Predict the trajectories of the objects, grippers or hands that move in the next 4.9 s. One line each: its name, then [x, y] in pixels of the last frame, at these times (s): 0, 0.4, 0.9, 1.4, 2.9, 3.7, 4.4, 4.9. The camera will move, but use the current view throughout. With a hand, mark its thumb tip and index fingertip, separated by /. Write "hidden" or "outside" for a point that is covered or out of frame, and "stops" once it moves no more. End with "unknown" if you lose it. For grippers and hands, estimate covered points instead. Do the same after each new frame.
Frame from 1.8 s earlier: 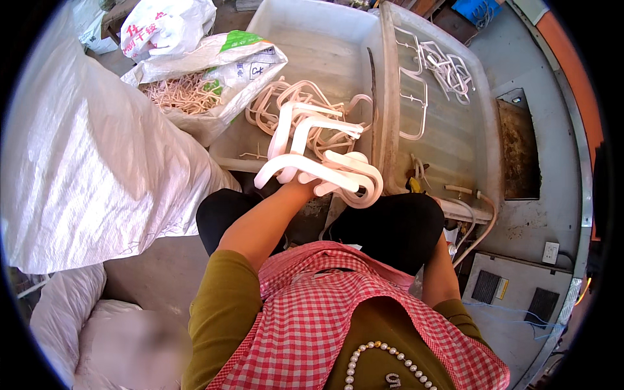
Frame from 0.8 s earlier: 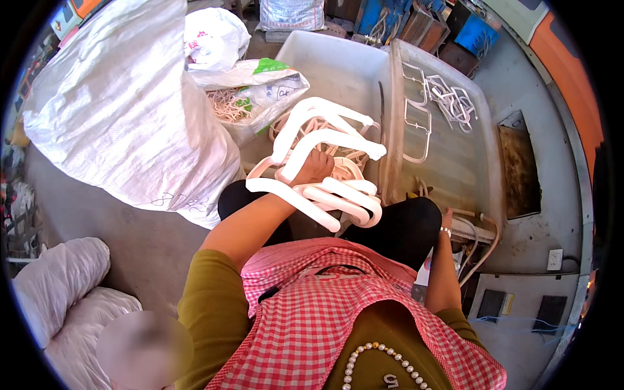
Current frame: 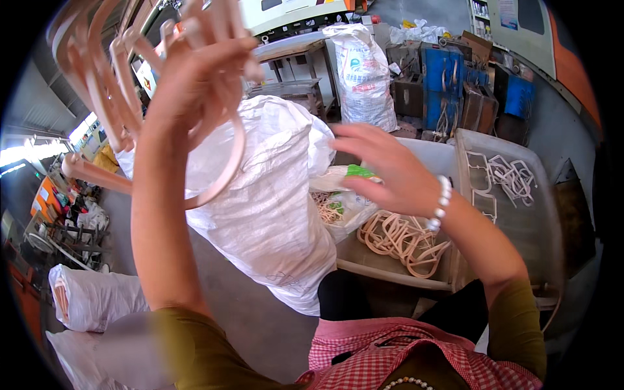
bunch of pink plastic handles: [146, 78] [190, 118] [190, 134] [226, 133] [236, 169] [232, 175] [231, 173] [238, 179]
large white woven sack: [265, 195] [247, 206] [259, 208] [258, 206] [260, 203] stops
left hand: [253, 46]/[255, 36] [236, 129]/[231, 112] [204, 72]/[208, 70] [188, 82]/[196, 77] [262, 219]/[270, 198] [262, 215]/[260, 205] [262, 200]/[255, 184] [240, 160]/[228, 155]
right hand: [351, 181]/[344, 147] [295, 236]/[276, 230] [318, 244]/[303, 240] [286, 265]/[267, 260] [298, 119]/[299, 114] [306, 134]/[313, 118] [285, 104]/[288, 103] [305, 127]/[298, 113]

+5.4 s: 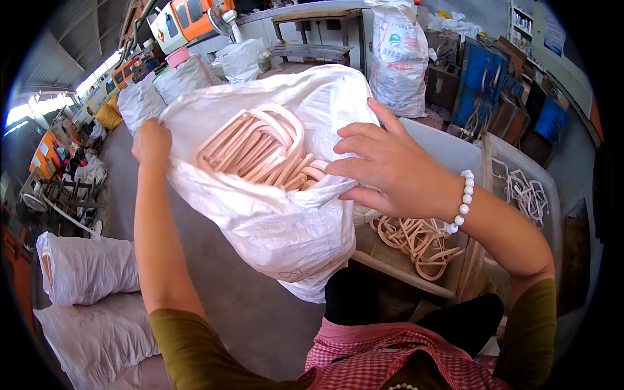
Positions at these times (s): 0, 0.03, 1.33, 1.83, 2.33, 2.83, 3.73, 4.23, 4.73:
bunch of pink plastic handles: [252, 144] [252, 144] [253, 153] [262, 154] [261, 152] [281, 152] [279, 156] [276, 151] [282, 153]
large white woven sack: [273, 180] [273, 180] [278, 188] [285, 184] [285, 181] [300, 185] [281, 184] [317, 205] [317, 205]
left hand: [165, 122]/[159, 124] [163, 116]/[157, 118] [254, 187]/[244, 182] [263, 115]/[247, 105] [282, 128]/[257, 110] [309, 126]/[286, 107] [253, 169]/[257, 169] [263, 182]/[280, 170] [265, 172]/[270, 163]
right hand: [350, 198]/[340, 173] [351, 195]/[341, 173] [373, 247]/[367, 240] [367, 246]/[367, 231] [323, 98]/[333, 91] [349, 110]/[355, 96] [369, 266]/[362, 256] [385, 276]/[376, 264] [386, 280]/[373, 266]

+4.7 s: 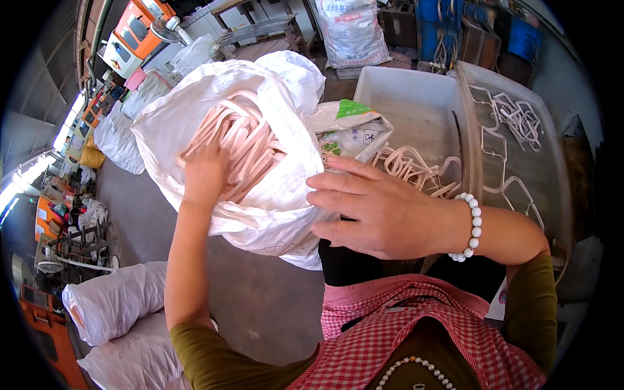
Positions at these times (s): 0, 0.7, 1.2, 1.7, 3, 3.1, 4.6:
bunch of pink plastic handles: [414, 169] [414, 169] [416, 180] [419, 167] [400, 160] [395, 158] [410, 167]
thin pink plastic runner scraps: hidden hidden hidden [419, 172] [421, 160] [417, 159] [426, 183]
left hand: [226, 161]/[227, 151] [407, 167]/[395, 149] [396, 166]/[384, 153] [400, 164]/[390, 162] [402, 154]/[410, 163] [397, 153]/[404, 161] [410, 173]/[410, 175]
right hand: [344, 237]/[326, 226] [437, 175]/[437, 171] [428, 193]/[428, 199] [437, 151]/[431, 158] [428, 194]/[429, 195] [428, 187]/[428, 191] [454, 181]/[451, 173]

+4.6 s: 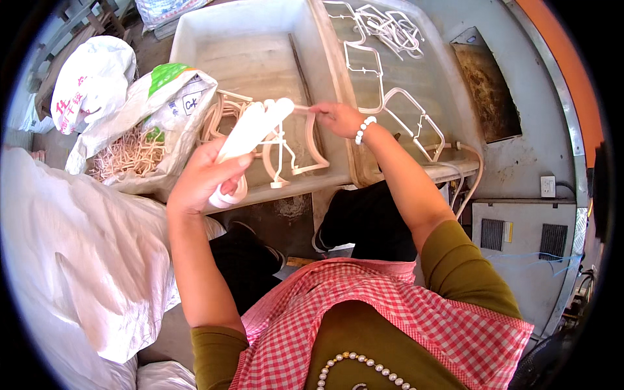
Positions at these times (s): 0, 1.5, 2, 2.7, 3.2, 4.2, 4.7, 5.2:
bunch of pink plastic handles: [249, 138] [257, 100] [236, 136] [248, 134] [246, 146] [306, 136] [305, 152] [298, 161]
thin pink plastic runner scraps: [281, 144] [309, 55] [306, 51] [311, 103] [307, 94] [297, 75] [291, 89] [286, 103]
left hand: [247, 157]/[250, 154] [255, 130]/[255, 133] [225, 124]/[223, 135] [242, 130]/[246, 137] [252, 145]/[254, 156] [272, 132]/[273, 140] [283, 133]/[279, 134] [311, 163]/[323, 151]
right hand: [320, 122]/[313, 111] [328, 83]/[340, 91] [344, 88]/[346, 90] [373, 119]/[366, 111] [451, 92]/[459, 95] [383, 93]/[332, 96] [311, 164]/[291, 150] [292, 195]/[289, 177]

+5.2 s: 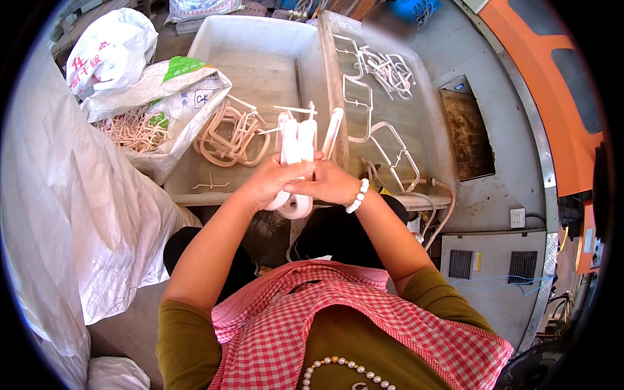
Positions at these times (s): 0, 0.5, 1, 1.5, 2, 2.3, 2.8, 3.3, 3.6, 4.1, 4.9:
bunch of pink plastic handles: [297, 161] [267, 150] [268, 145] [253, 139] [251, 141] [275, 159] [290, 186] [264, 136] [244, 125] [261, 138] [250, 128]
thin pink plastic runner scraps: [297, 110] [300, 113] [303, 117] [321, 164] [321, 168] [330, 132] [314, 133] [331, 125] [345, 188] [380, 146] [335, 177]
left hand: [311, 161]/[319, 157] [273, 124]/[282, 117] [311, 188]/[306, 179] [305, 169]/[295, 161] [300, 170]/[294, 157] [306, 171]/[307, 165] [305, 191]/[317, 191] [307, 178]/[301, 163] [281, 168]/[287, 155] [304, 164]/[296, 150] [298, 161]/[292, 145]
right hand: [287, 191]/[285, 176] [282, 192]/[279, 176] [325, 134]/[312, 115] [329, 168]/[331, 160] [330, 171]/[335, 170] [351, 127]/[338, 115] [323, 124]/[304, 115] [362, 137]/[351, 127] [345, 174]/[344, 191] [364, 147]/[363, 135] [327, 164]/[321, 178]

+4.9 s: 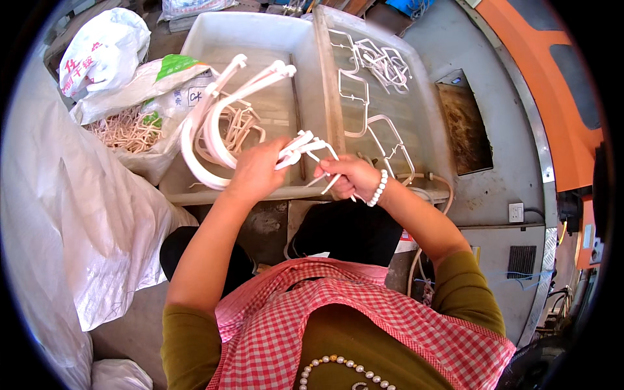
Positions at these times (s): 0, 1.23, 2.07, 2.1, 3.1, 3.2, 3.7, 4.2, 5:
bunch of pink plastic handles: [244, 125] [292, 185] [244, 147] [247, 151] [257, 189] [248, 188] [226, 169] [235, 167] [242, 173]
thin pink plastic runner scraps: [331, 174] [355, 135] [405, 118] [422, 95] hidden hidden hidden hidden hidden
white and green sack of plastic scraps: [148, 117] [148, 117] [148, 117] [148, 117] [135, 123] [134, 125] [132, 116] [133, 118] [144, 113]
left hand: [293, 158]/[287, 142] [276, 166]/[300, 172] [274, 129]/[274, 130] [272, 127]/[274, 130] [281, 180]/[284, 184] [270, 185]/[269, 184] [261, 166]/[258, 169] [276, 167]/[273, 168] [281, 179]/[277, 178]
right hand: [323, 160]/[317, 175] [355, 133]/[327, 125] [406, 115]/[382, 110] [433, 97]/[405, 80] [150, 79]/[145, 72] [144, 78]/[136, 68] [122, 70]/[120, 71] [148, 79]/[144, 72] [228, 110]/[231, 113]

